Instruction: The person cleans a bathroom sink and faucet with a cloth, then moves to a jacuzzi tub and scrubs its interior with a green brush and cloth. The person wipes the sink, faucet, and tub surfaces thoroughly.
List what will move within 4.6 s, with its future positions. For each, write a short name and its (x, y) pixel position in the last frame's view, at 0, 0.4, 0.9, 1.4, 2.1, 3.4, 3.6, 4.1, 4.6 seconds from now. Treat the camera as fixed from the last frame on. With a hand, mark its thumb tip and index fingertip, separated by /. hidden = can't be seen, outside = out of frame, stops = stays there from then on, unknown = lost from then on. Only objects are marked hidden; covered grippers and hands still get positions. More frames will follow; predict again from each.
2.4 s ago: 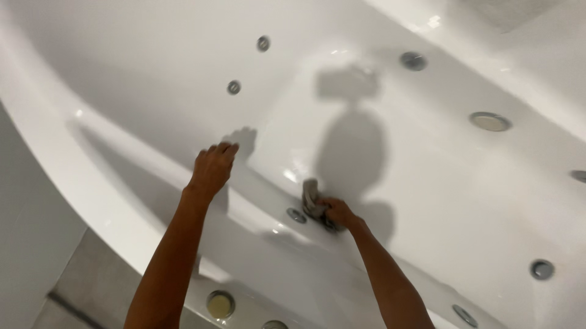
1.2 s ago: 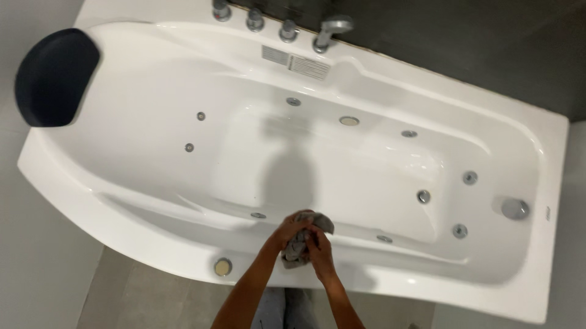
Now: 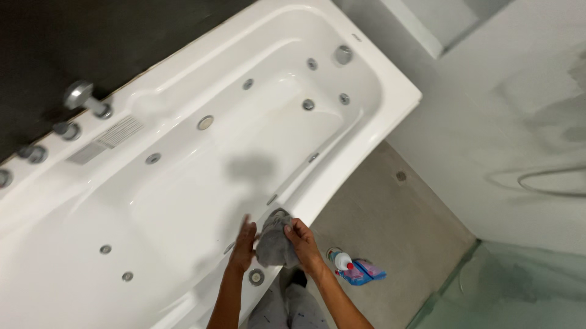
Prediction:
gray cleaning cloth: (275, 240) (323, 260) (388, 300) outside outside outside outside outside outside
left hand: (253, 219)/(253, 214) (315, 240)/(312, 239) (383, 278)/(376, 271) (389, 302)/(388, 314) outside outside outside outside outside
right hand: (287, 225)/(283, 229) (339, 252)/(338, 254) (414, 306)/(406, 305) outside/(396, 328) outside outside outside outside outside

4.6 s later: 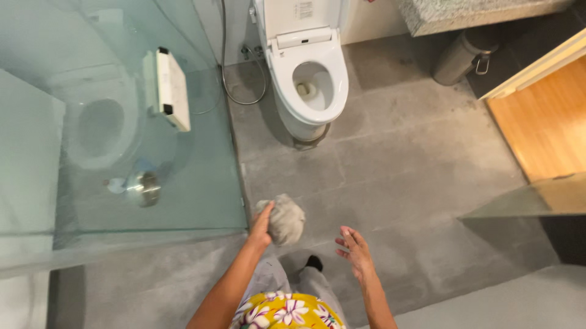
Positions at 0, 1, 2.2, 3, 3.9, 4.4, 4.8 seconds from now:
gray cleaning cloth: (285, 220) (287, 141) (306, 218) (247, 309) (114, 290) (34, 297) outside
green scrub brush: hidden outside hidden (231, 316) (73, 296) (59, 218) outside
left hand: (274, 199)/(277, 198) (264, 137)/(270, 140) (303, 242)/(295, 236) outside (93, 315)/(100, 308) (3, 317)/(16, 311) outside
right hand: (345, 230)/(341, 226) (382, 68)/(383, 57) unknown

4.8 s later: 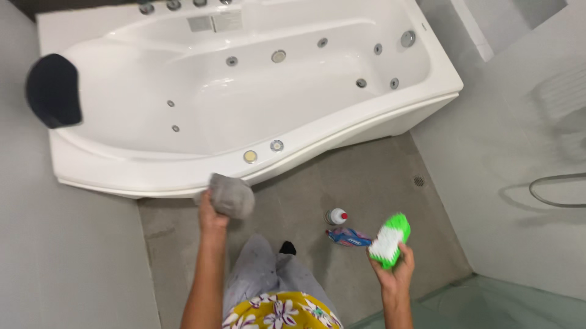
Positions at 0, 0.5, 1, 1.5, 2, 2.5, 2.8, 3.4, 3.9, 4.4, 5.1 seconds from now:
gray cleaning cloth: (231, 196) (226, 139) (268, 124) (291, 124) (301, 109) (294, 120) stops
green scrub brush: (390, 241) (398, 157) (413, 86) (385, 71) (354, 77) (346, 80) (336, 85) (355, 63) (352, 63) (354, 59) (327, 61)
left hand: (208, 184)/(215, 177) (206, 127)/(213, 128) (252, 112)/(251, 122) (279, 113)/(274, 122) (296, 101)/(282, 109) (316, 125)/(299, 112) (305, 128)/(298, 112) (299, 129)/(296, 111) stops
right hand: (402, 245)/(392, 233) (407, 171)/(402, 165) (414, 105)/(416, 101) (377, 93)/(382, 89) (346, 105)/(348, 86) (340, 107)/(337, 88) (334, 111)/(324, 99) (346, 81)/(347, 67) (343, 81)/(344, 67) (347, 78)/(347, 64) (325, 83)/(321, 69)

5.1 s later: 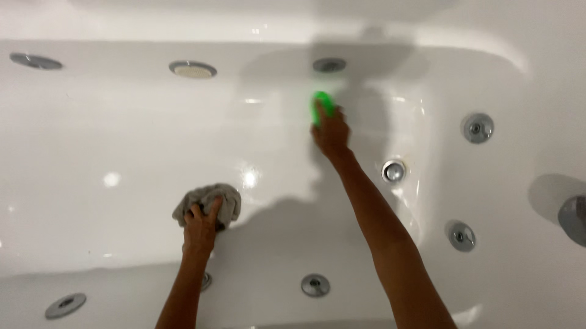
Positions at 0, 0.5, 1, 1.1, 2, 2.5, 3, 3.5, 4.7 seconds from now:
green scrub brush: (322, 109) (307, 116) (296, 173) (285, 188) (412, 183) (380, 184) (391, 165) (386, 189) (305, 149)
right hand: (325, 118)/(327, 86) (305, 125)/(313, 90) (298, 178)/(301, 150) (288, 189)/(287, 160) (395, 186)/(415, 161) (378, 185)/(392, 157) (371, 173)/(394, 149) (380, 182)/(406, 160) (298, 157)/(309, 124)

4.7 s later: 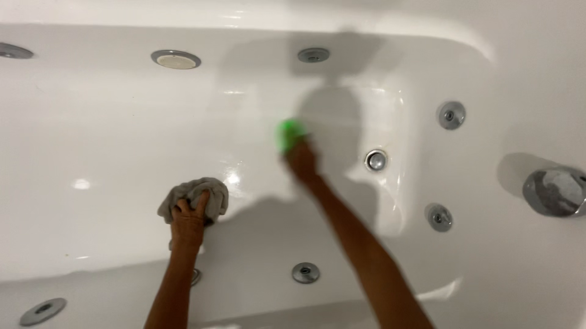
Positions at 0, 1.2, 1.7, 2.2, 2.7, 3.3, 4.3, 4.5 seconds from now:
green scrub brush: (291, 136) (270, 106) (286, 97) (288, 105) (293, 150) (318, 179) (327, 171) (349, 114)
right hand: (284, 144)/(294, 110) (275, 110)/(273, 77) (295, 110)/(276, 90) (283, 116)/(287, 80) (296, 153)/(300, 123) (320, 158)/(336, 130) (317, 170)/(330, 139) (329, 124)/(349, 92)

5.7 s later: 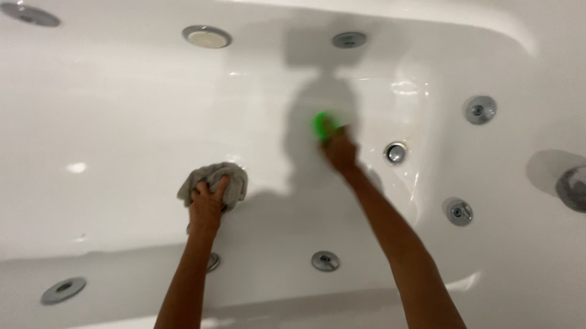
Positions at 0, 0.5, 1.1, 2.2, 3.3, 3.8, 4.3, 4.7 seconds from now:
green scrub brush: (325, 127) (416, 125) (426, 100) (391, 110) (377, 122) (384, 125) (410, 139) (420, 119)
right hand: (318, 136)/(329, 105) (398, 134)/(422, 108) (403, 99)/(433, 70) (369, 110)/(395, 81) (353, 124)/(376, 97) (359, 129)/(380, 102) (395, 135)/(421, 109) (406, 119)/(433, 92)

